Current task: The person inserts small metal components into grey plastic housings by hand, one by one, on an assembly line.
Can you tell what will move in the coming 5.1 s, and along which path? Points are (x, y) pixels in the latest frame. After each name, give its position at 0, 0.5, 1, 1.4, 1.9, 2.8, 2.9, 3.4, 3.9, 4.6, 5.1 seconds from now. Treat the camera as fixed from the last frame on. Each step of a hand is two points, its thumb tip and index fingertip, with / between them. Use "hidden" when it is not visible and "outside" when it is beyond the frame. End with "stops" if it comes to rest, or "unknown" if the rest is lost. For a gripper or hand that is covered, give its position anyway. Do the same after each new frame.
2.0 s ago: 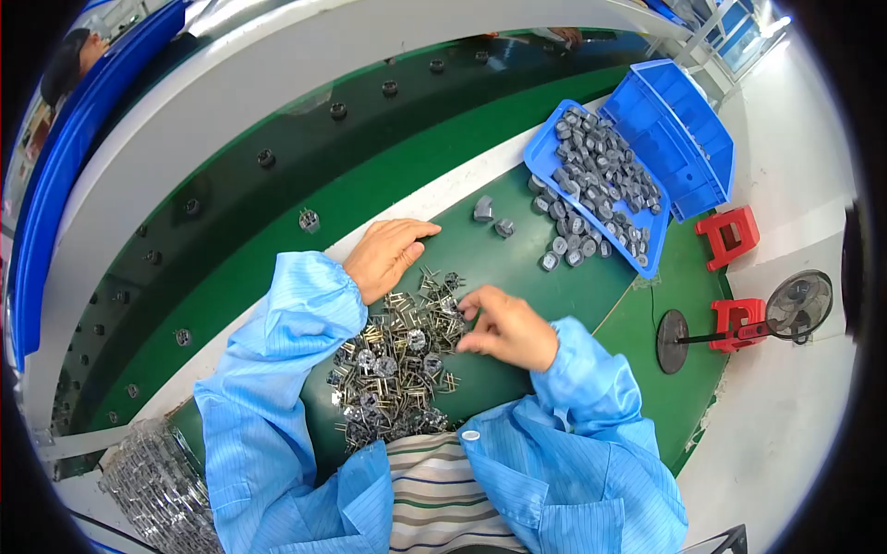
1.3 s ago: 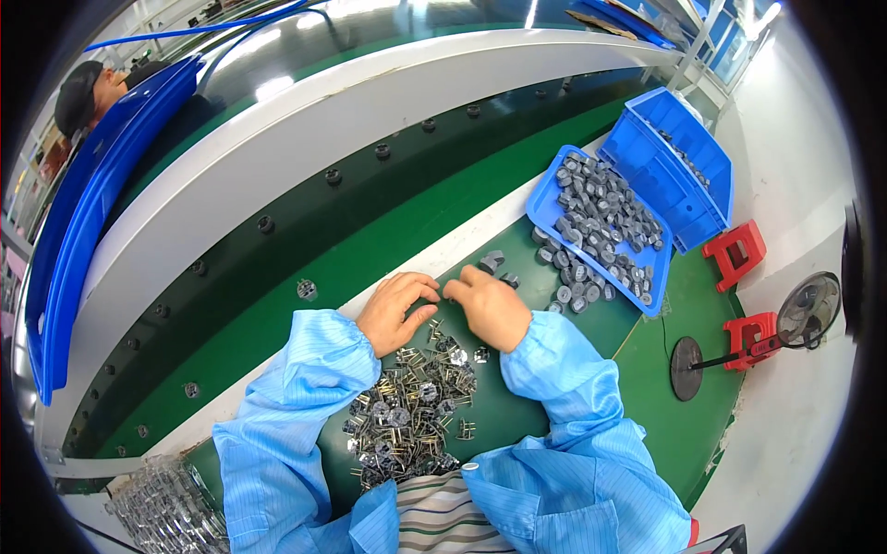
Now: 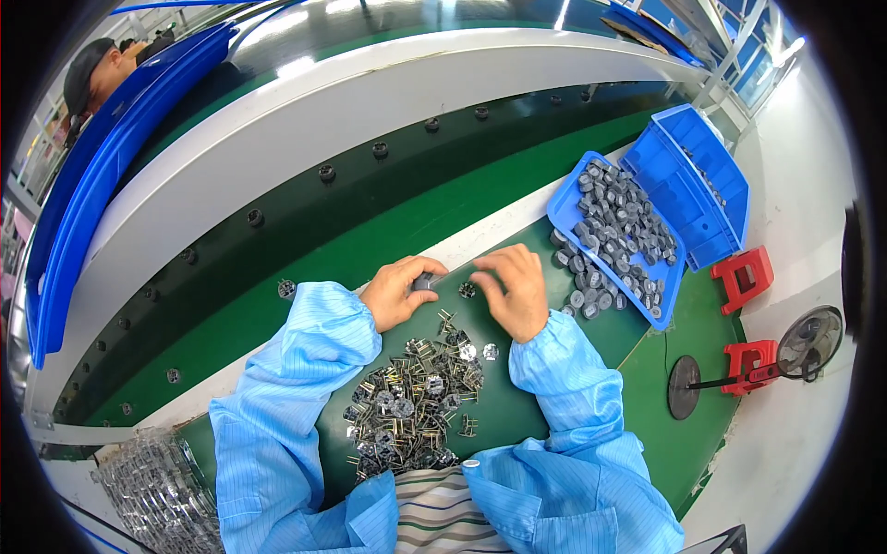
grey plastic housing: (423, 283) (424, 283) (425, 284) (424, 289) (421, 295) (423, 298) (422, 299) (421, 301) stops
grey plastic housing: hidden (451, 286) (449, 289) (448, 286) (448, 295) (442, 294) (441, 296) (440, 301) (441, 297) (437, 299) (374, 244)
metal pin insert: (467, 289) hidden hidden hidden hidden (460, 302) (460, 301) (453, 299) (456, 289) (438, 296) (374, 240)
left hand: (431, 299)/(445, 275) (444, 300)/(455, 272) (431, 289)/(435, 266) (431, 278)/(439, 270) (439, 291)/(437, 272) (440, 309)/(447, 283) (440, 310)/(447, 280) (444, 317)/(450, 279) (444, 314)/(443, 287) (444, 314)/(441, 290) (381, 252)/(372, 228)
right hand: (481, 276)/(484, 262) (461, 279)/(458, 271) (442, 300)/(441, 273) (454, 285)/(449, 275) (467, 280)/(462, 276) (462, 292)/(464, 290) (462, 290)/(464, 288) (460, 293)/(459, 290) (467, 282)/(471, 278) (449, 296)/(454, 289) (460, 307)/(464, 302)

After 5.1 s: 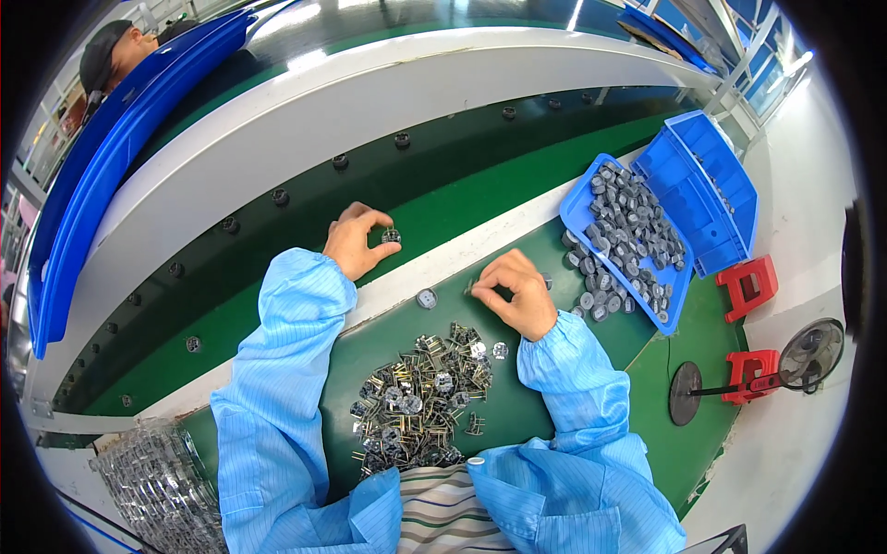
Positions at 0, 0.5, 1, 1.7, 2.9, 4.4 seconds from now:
grey plastic housing: (427, 298) (445, 293) (451, 297) (412, 246) (334, 284) (334, 284)
grey plastic housing: (391, 238) (250, 333) stops
grey plastic housing: (546, 283) (546, 283) (546, 283) hidden (459, 295) (461, 296)
metal pin insert: (391, 234) (250, 332) stops
metal pin insert: (471, 288) (477, 285) (456, 293) (414, 241) (335, 282) (335, 282)
metal pin insert: hidden hidden hidden hidden (488, 287) (465, 293)
left hand: (395, 247)/(387, 223) (448, 309)/(455, 287) (453, 312)/(446, 286) (419, 259)/(408, 239) (454, 312)/(458, 288) (452, 316)/(454, 291)
right hand: (473, 305)/(477, 301) (482, 283)/(488, 275) (457, 291)/(463, 285) (540, 280)/(557, 255) (493, 288)/(497, 286) (465, 298)/(471, 282)

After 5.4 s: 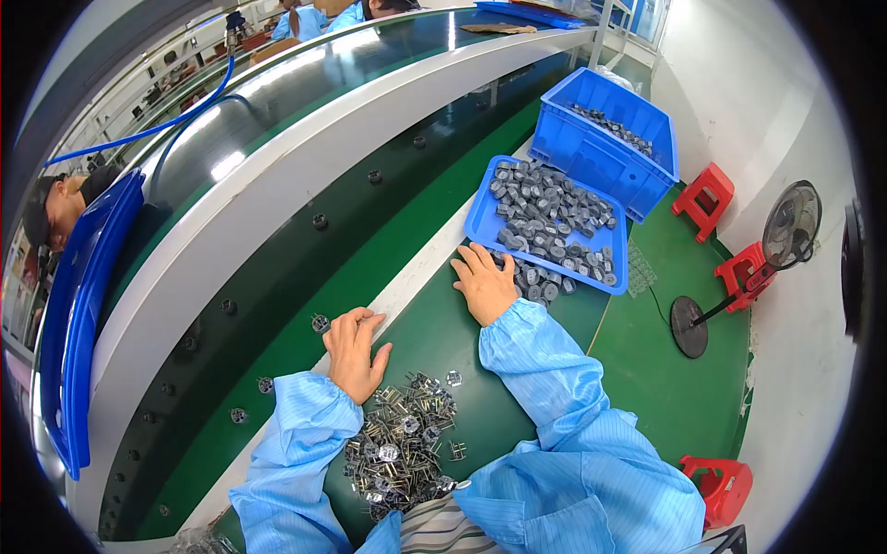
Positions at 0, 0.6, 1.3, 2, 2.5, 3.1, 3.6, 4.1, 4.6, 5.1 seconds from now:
grey plastic housing: hidden hidden (422, 340) (401, 332) (401, 332) (406, 335) (409, 340) (409, 344) (402, 347) (395, 348)
grey plastic housing: hidden hidden (413, 325) (392, 341) (394, 340) (394, 340) (399, 344) (394, 346) (394, 347) (384, 353)
metal pin insert: hidden hidden hidden (432, 358) (429, 358) hidden hidden (427, 334) (390, 346) (385, 348)
left hand: (387, 350)/(381, 317) (386, 350)/(382, 319) (402, 354)/(393, 314) (402, 357)/(394, 337) (399, 354)/(390, 332) (400, 350)/(393, 333) (403, 355)/(397, 336) (401, 349)/(392, 323) (404, 358)/(400, 335) (407, 361)/(401, 339)
right hand: (458, 283)/(457, 262) (443, 300)/(447, 272) (424, 319)/(415, 294) (443, 325)/(438, 319) (440, 355)/(435, 344) (417, 343)/(412, 325) (417, 348)/(408, 331) (444, 325)/(436, 317) (414, 339)/(418, 335) (410, 341)/(418, 336)

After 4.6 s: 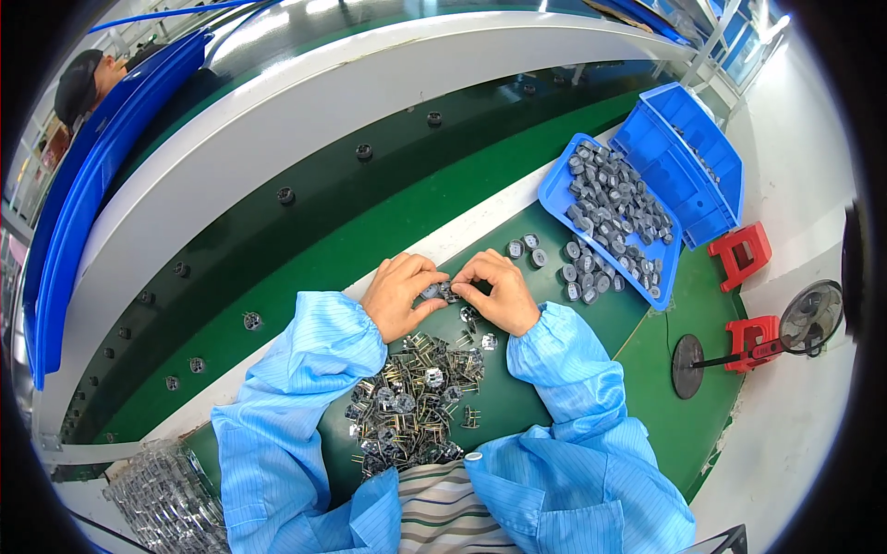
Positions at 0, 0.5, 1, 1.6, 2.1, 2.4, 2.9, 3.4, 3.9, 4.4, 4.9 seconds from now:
grey plastic housing: (446, 294) (446, 294) (380, 241) (345, 257) stops
grey plastic housing: (430, 291) (418, 294) (406, 296) (419, 293) (436, 296) (437, 295) (436, 295) (431, 284) (435, 293) stops
metal pin insert: (448, 291) (446, 292) (381, 238) (345, 254) stops
metal pin insert: (468, 316) (468, 316) (467, 317) (462, 328) (461, 317) (458, 303) (460, 309) (470, 283) (450, 304) (434, 296) (429, 291)
left hand: (440, 306)/(443, 280) (442, 309)/(442, 285) (390, 253)/(384, 239) (420, 309)/(435, 293) (438, 311)/(433, 288) (442, 311)/(433, 287) (437, 311)/(433, 288) (435, 302)/(433, 281) (437, 309)/(433, 285) stops
right hand: (456, 289)/(462, 286) (452, 289)/(463, 287) (475, 322)/(458, 312) (466, 325)/(459, 320) (463, 321)/(461, 313) (464, 299)/(468, 295) (468, 304)/(471, 301) (477, 279)/(481, 275) (458, 297)/(459, 294) (447, 291)/(451, 285) (447, 293)/(452, 286)

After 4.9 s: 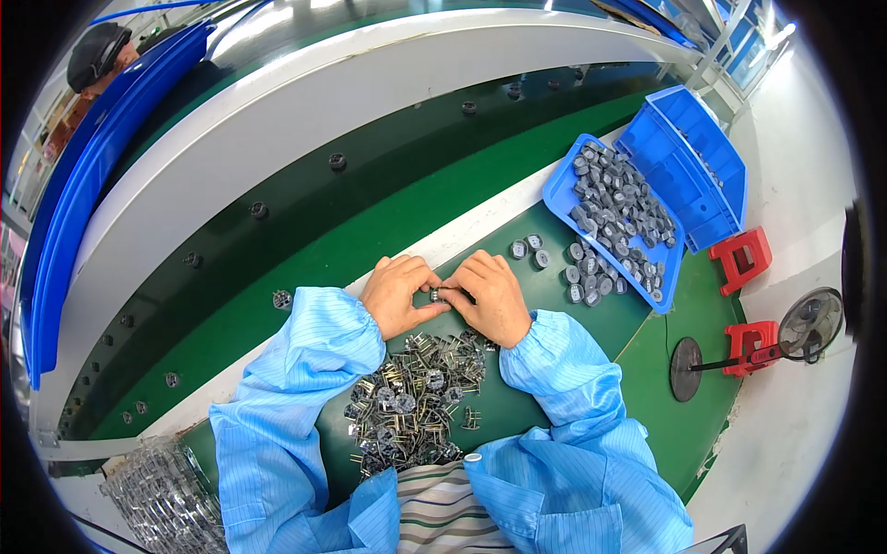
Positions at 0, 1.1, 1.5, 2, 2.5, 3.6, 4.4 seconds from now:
grey plastic housing: (435, 295) (314, 270) stops
grey plastic housing: (517, 249) (452, 291) (447, 289) (440, 287) (445, 295) (440, 300) (433, 299)
metal pin insert: (435, 292) (314, 269) stops
metal pin insert: hidden hidden (455, 350) (473, 304) (454, 291) (439, 298) (432, 297)
left hand: (441, 310)/(432, 288) (456, 307)/(468, 282) (447, 299)/(449, 286) (444, 305)/(439, 277) (443, 308)/(445, 280) (447, 318)/(437, 290) (447, 317)/(434, 295)
right hand: (451, 293)/(456, 286) (479, 348)/(467, 337) (467, 329)/(470, 325) (477, 290)/(483, 284) (463, 283)/(465, 279) (450, 294)/(455, 288) (449, 300)/(454, 289)

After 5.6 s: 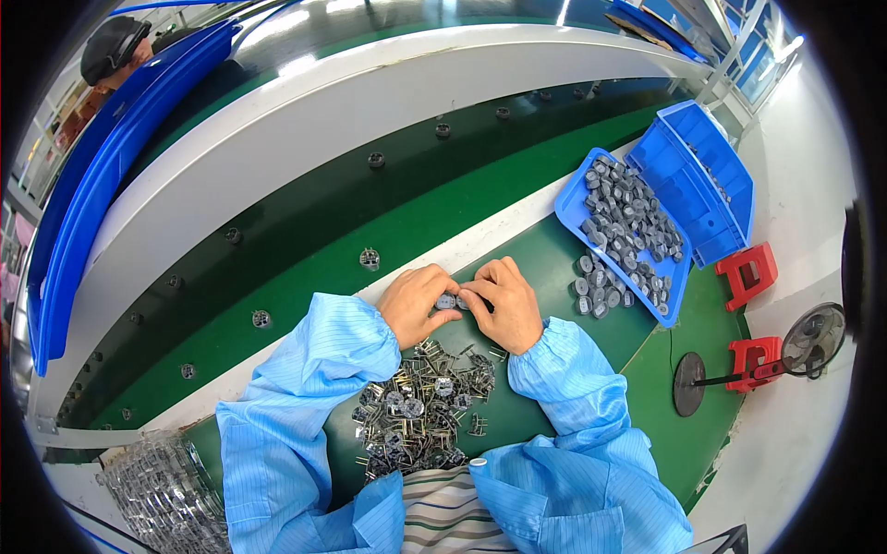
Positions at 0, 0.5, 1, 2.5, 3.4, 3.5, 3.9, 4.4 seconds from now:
grey plastic housing: hidden (454, 298) (453, 297) (452, 301) (366, 249) stops
grey plastic housing: (445, 301) (434, 300) (434, 300) (430, 308) (427, 304) (438, 299) (447, 303) (446, 304)
metal pin insert: hidden hidden hidden (456, 299) (366, 247) stops
metal pin insert: hidden hidden hidden (467, 351) (470, 309) (468, 306) (470, 301) (449, 302)
left hand: (456, 316)/(455, 290) (455, 316)/(459, 287) (452, 312)/(451, 289) (456, 318)/(455, 295) (426, 322)/(439, 301) (440, 323)/(443, 293) (445, 324)/(446, 294) (451, 319)/(439, 295)
right hand: (466, 299)/(469, 284) (483, 334)/(477, 325) (475, 299)/(475, 283) (476, 352)/(473, 345) (474, 306)/(477, 301) (473, 304)/(478, 301) (475, 297)/(480, 294) (454, 300)/(463, 294)

